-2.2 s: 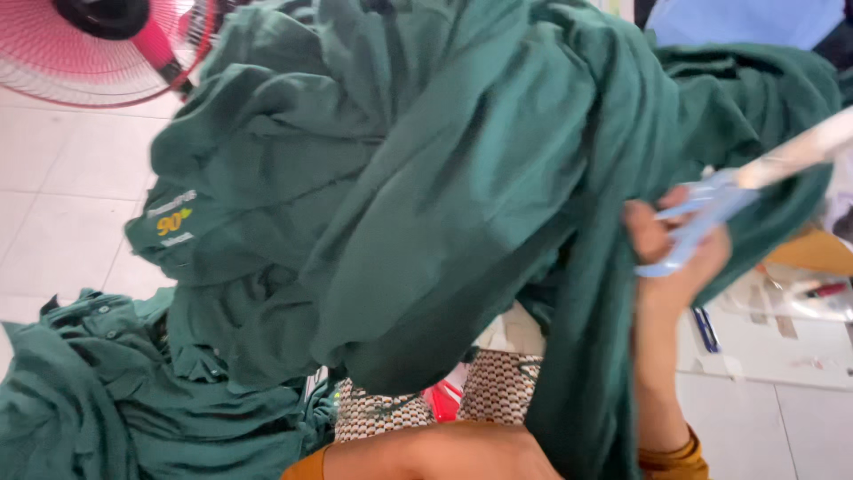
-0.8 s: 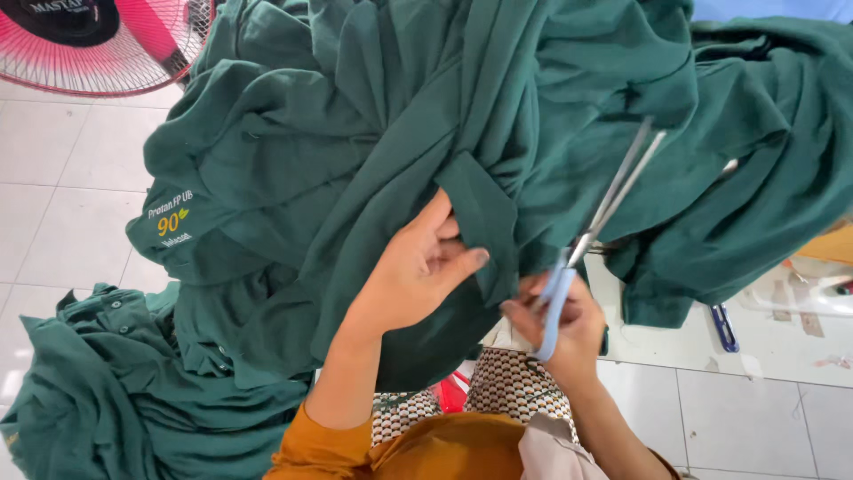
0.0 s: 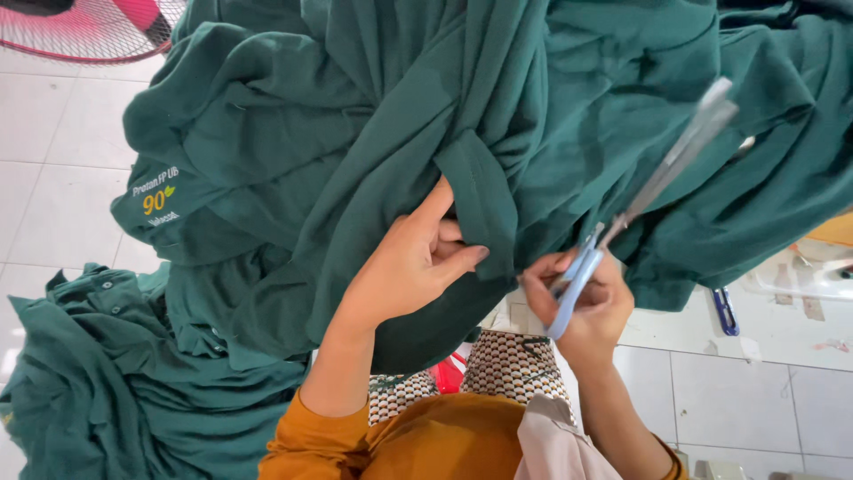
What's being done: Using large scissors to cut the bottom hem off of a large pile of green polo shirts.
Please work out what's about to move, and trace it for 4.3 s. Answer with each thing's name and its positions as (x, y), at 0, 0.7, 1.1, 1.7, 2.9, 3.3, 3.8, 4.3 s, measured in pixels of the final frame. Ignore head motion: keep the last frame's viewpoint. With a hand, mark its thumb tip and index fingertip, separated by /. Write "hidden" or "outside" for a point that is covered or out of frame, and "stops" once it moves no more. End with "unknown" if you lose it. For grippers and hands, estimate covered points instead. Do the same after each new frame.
large scissors with light blue handles: (613, 229) (603, 285) (547, 349) (546, 355) (543, 350) stops
left hand: (474, 252)/(464, 162) (486, 254)/(467, 235) (486, 269)/(486, 260) (486, 268)/(485, 260) (504, 292)/(509, 291) (504, 294)/(513, 290) (506, 295)/(509, 302) (504, 302)/(504, 302)
right hand: (518, 280)/(554, 268) (542, 341)/(574, 327) (523, 384)/(559, 378) (522, 388)/(559, 385) (510, 380)/(552, 378) (513, 375)/(551, 372) (524, 363)/(557, 379) (510, 381)/(552, 374)

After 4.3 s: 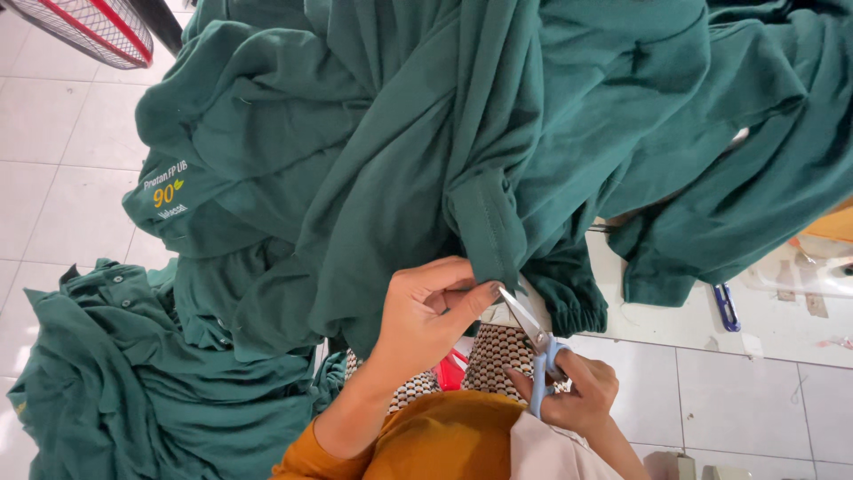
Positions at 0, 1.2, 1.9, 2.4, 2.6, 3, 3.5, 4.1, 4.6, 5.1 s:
left hand: (497, 289)/(498, 289) (504, 286)/(510, 281) (509, 291)/(518, 281) (509, 289)/(506, 292) (511, 290)/(512, 293) (512, 283)/(519, 277) (520, 287)/(501, 308) (529, 290)/(515, 302) (534, 285)/(503, 308) (529, 287)/(496, 304)
right hand: (508, 373)/(549, 367) (504, 374)/(546, 364) (516, 353)/(556, 371) (502, 373)/(553, 374) (502, 369)/(547, 362) (511, 350)/(549, 369) (500, 369)/(551, 371) (519, 351)/(555, 371) (509, 372)/(553, 372) (513, 371)/(554, 355)

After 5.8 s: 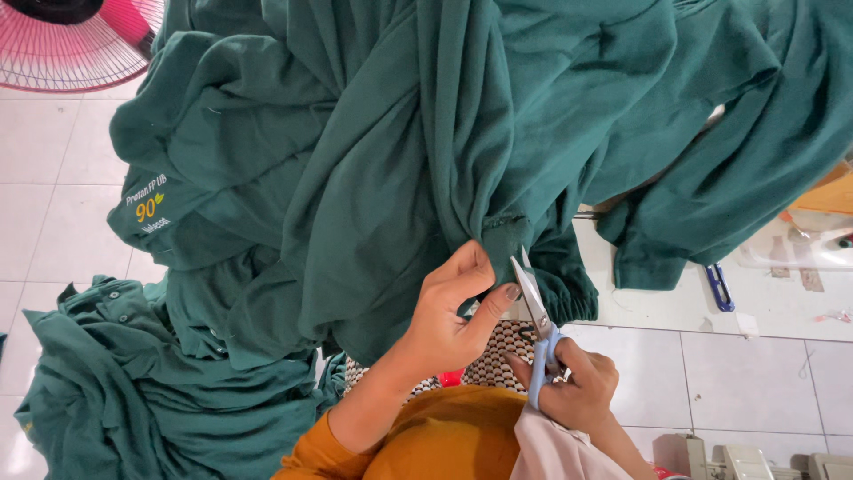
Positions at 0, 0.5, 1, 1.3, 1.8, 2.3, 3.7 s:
large scissors with light blue handles: (544, 325) (542, 322) (545, 318) (538, 317) (629, 277) (491, 329) (633, 290)
left hand: (509, 284)/(479, 305) (511, 290)/(480, 309) (506, 288)/(477, 308) (505, 293)/(476, 311) (490, 305)/(478, 315) (337, 288)/(351, 251) (329, 336)/(294, 266)
right hand: (510, 356)/(555, 367) (503, 356)/(554, 366) (515, 339)/(557, 364) (508, 345)/(553, 365) (537, 324)/(560, 303) (483, 369)/(507, 373) (561, 336)/(588, 333)

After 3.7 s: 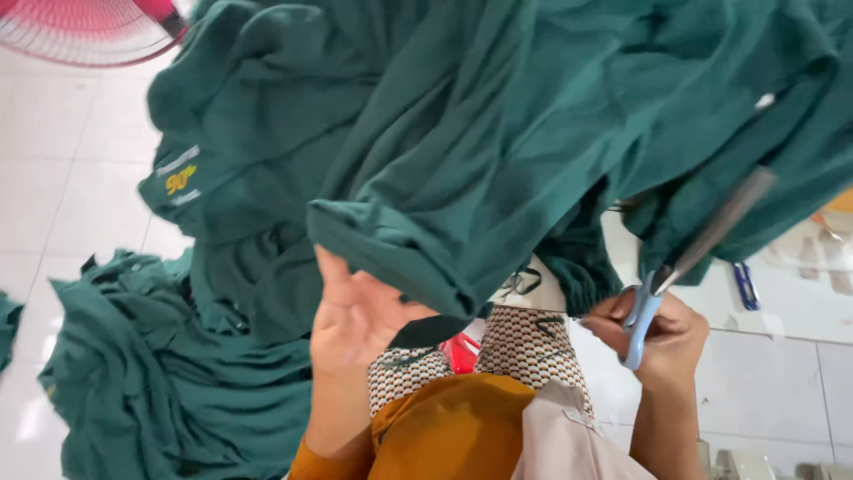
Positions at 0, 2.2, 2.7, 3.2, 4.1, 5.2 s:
large scissors with light blue handles: (662, 277) hidden outside (769, 201) outside (584, 173)
green polo shirt: (500, 140) (505, 94) (522, 91) (532, 134) (522, 136) (453, 149)
left hand: (359, 308)/(327, 237) outside (483, 187)/(466, 106) (406, 182)/(425, 185) outside (313, 184)/(324, 188)

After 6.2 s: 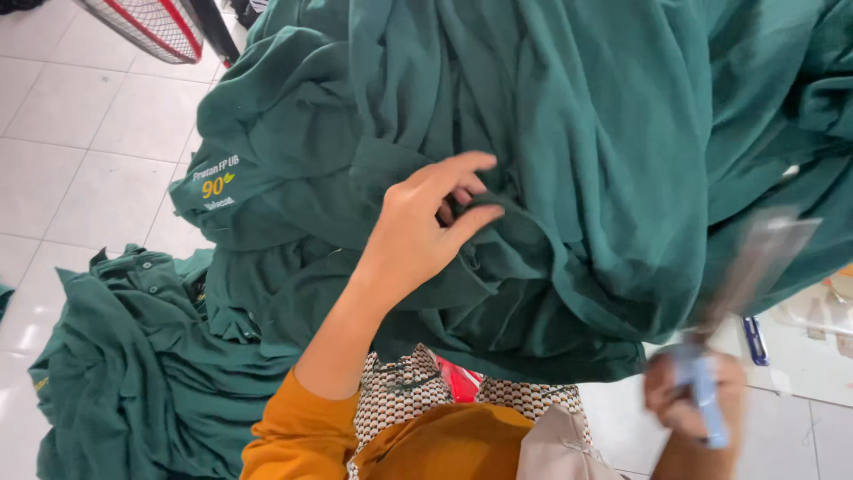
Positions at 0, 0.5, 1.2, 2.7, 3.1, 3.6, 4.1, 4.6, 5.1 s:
large scissors with light blue handles: (701, 333) (548, 295) (552, 293) (588, 325) (594, 327) (612, 329) (723, 320) outside outside
green polo shirt: (560, 173) (559, 167) (555, 169) (573, 157) (579, 162) (579, 167) (572, 181) (589, 185) (607, 145)
left hand: (495, 208)/(491, 167) (448, 187)/(463, 190) (434, 215)/(447, 227) (546, 271)/(558, 257) (557, 276)/(570, 264) (560, 278)/(574, 265) (570, 294)/(594, 283) (492, 295)/(505, 296) (560, 334)/(543, 319)
right hand: (673, 414)/(664, 388) (565, 368)/(558, 361) (577, 373)/(558, 371) (555, 370)/(613, 374) (560, 367)/(618, 376) (585, 356)/(617, 371) (566, 345)/(621, 302) (724, 243)/(768, 222) (807, 224)/outside

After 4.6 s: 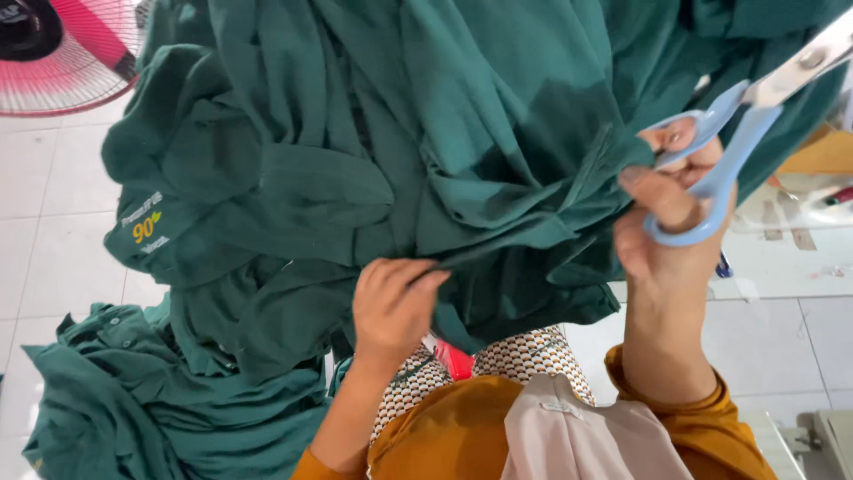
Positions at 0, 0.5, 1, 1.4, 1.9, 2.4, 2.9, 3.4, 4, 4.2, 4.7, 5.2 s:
large scissors with light blue handles: (800, 67) outside outside (798, 25) (745, 148) (608, 158) (542, 252) (525, 257) (527, 254) (531, 248) (548, 244) (524, 245)
green polo shirt: (480, 147) (481, 107) (454, 100) (447, 89) (452, 96) (447, 87) (441, 72) stops
left hand: (430, 277)/(443, 274) (511, 297)/(492, 287) (157, 152)/(181, 170) (271, 110)/(288, 92) (468, 171)/(513, 135) (489, 144)/(492, 126) (476, 127)/(487, 124) (459, 120)/(469, 129) (457, 124)/(468, 136) (464, 134)/(475, 146) (457, 127)/(464, 151) (420, 119)/(442, 131)
right hand: (633, 172)/(668, 141) (703, 134)/(746, 99) (737, 143)/(797, 108) (656, 118)/(698, 108) (632, 206)/(657, 203) (533, 245)/(553, 228) (572, 324)/(551, 329) (553, 324)/(537, 332) (550, 325)/(536, 327) (549, 321)/(537, 323) (538, 329)/(543, 325) (546, 319)/(532, 318)

